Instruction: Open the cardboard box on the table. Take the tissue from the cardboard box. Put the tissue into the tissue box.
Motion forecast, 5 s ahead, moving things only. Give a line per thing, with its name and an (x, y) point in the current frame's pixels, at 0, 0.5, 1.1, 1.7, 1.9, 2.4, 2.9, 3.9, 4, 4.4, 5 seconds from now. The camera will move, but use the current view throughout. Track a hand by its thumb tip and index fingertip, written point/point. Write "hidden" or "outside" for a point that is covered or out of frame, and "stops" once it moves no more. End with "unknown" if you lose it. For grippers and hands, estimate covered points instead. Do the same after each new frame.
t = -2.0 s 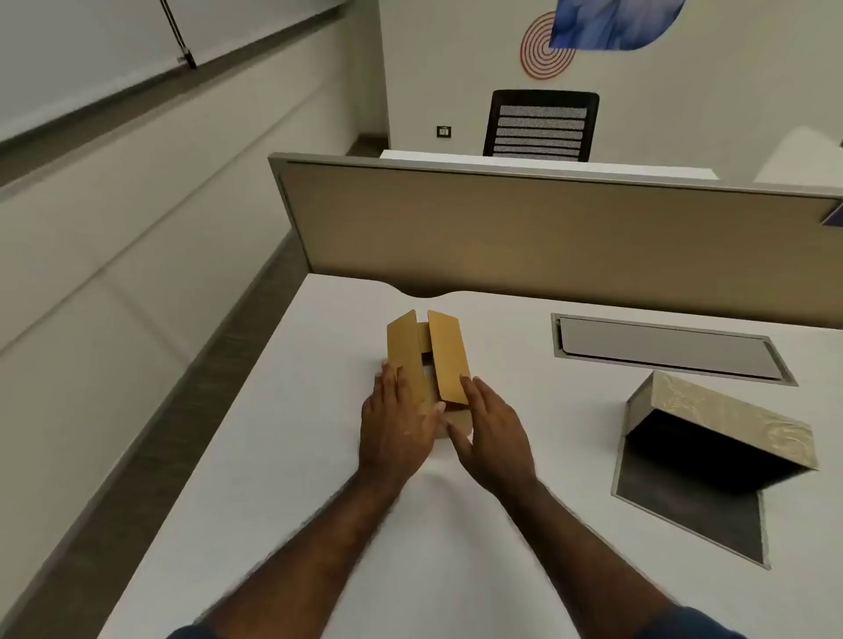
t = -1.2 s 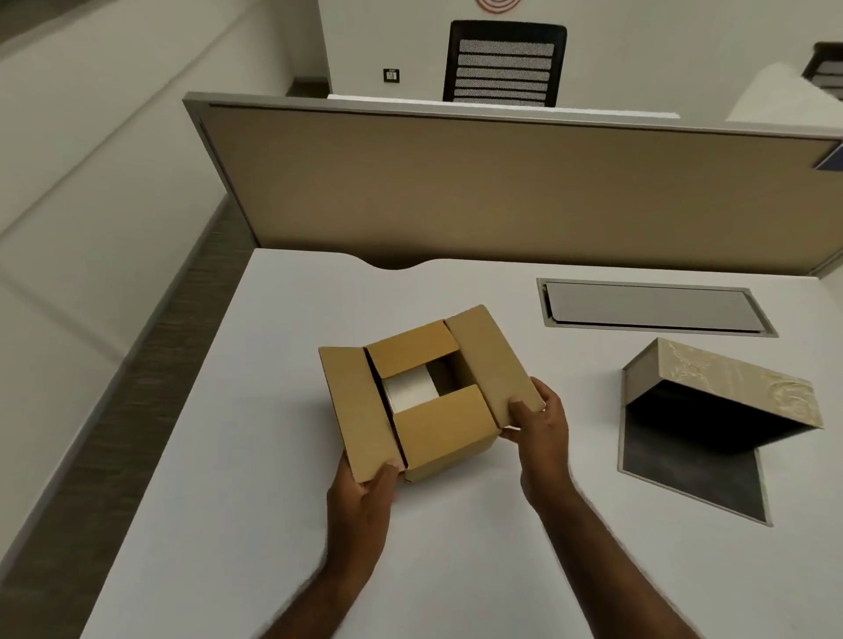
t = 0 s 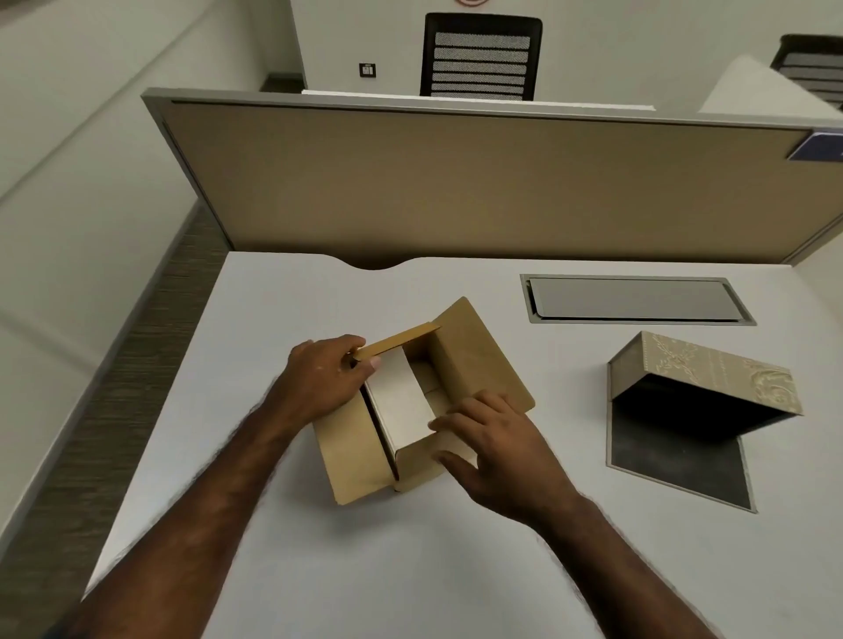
brown cardboard box: (421, 402) (413, 424) (409, 422) (410, 424) (409, 427) (407, 431) (408, 438) (387, 428) stops
stack of white tissues: (400, 402) (400, 402) (387, 423) (387, 423) (385, 426) (386, 431) (386, 437) (626, 471) (687, 488) outside (829, 452)
left hand: (375, 358)/(361, 344) (334, 350)/(314, 340) (337, 395)/(313, 362) (335, 398)/(318, 366) (331, 403)/(318, 367) (329, 403)/(316, 371) (331, 405)/(319, 373) (477, 326)/(474, 341) (545, 356)/(503, 362) (678, 422)/(659, 426) (692, 416)/(671, 422)
right hand: (436, 455)/(433, 426) (459, 553)/(451, 512) (374, 405)/(409, 415) (369, 424)/(410, 411) (369, 426)/(404, 417) (371, 413)/(399, 416) (370, 424)/(387, 429) (559, 425)/(532, 434) (603, 445)/(573, 450) (747, 484)/(707, 489) (831, 461)/(764, 458)

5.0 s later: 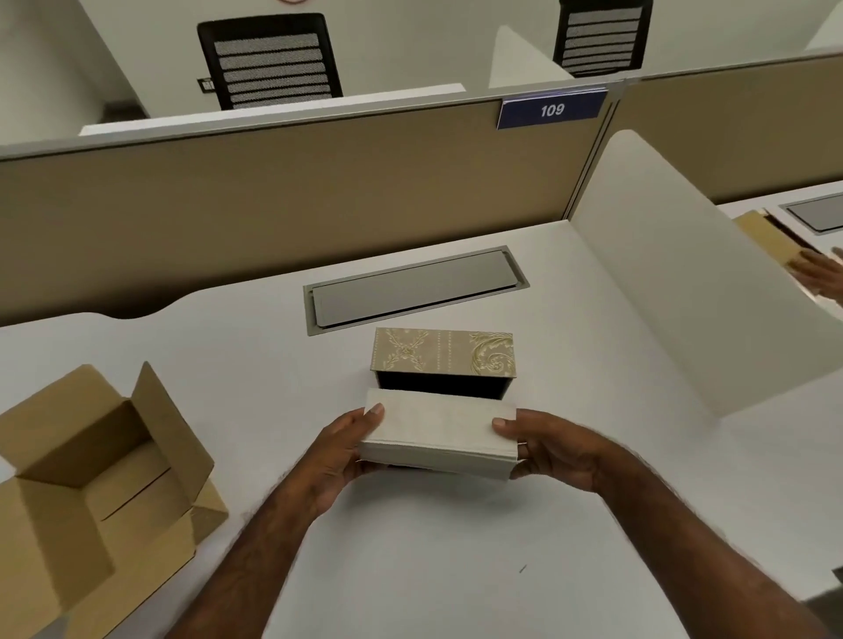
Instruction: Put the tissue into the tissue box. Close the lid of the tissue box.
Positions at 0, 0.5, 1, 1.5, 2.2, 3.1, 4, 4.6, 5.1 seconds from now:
beige patterned tissue box: (443, 373) (443, 373) (443, 373) (443, 373) (443, 373) (443, 401) (442, 426) (438, 409) (431, 390)
left hand: (383, 411)/(389, 417) (387, 401)/(391, 410) (392, 409)/(396, 421) (383, 419)/(391, 427) (374, 396)/(359, 383) (380, 414)/(362, 368) (372, 472)/(370, 420) (398, 446)/(379, 416) (384, 416)/(366, 393)
right hand: (493, 426)/(481, 427) (487, 420)/(484, 412) (499, 417)/(503, 410) (506, 422)/(508, 407) (493, 419)/(536, 377) (481, 467)/(502, 372) (489, 479)/(493, 438) (475, 438)/(485, 397) (456, 406)/(465, 362)

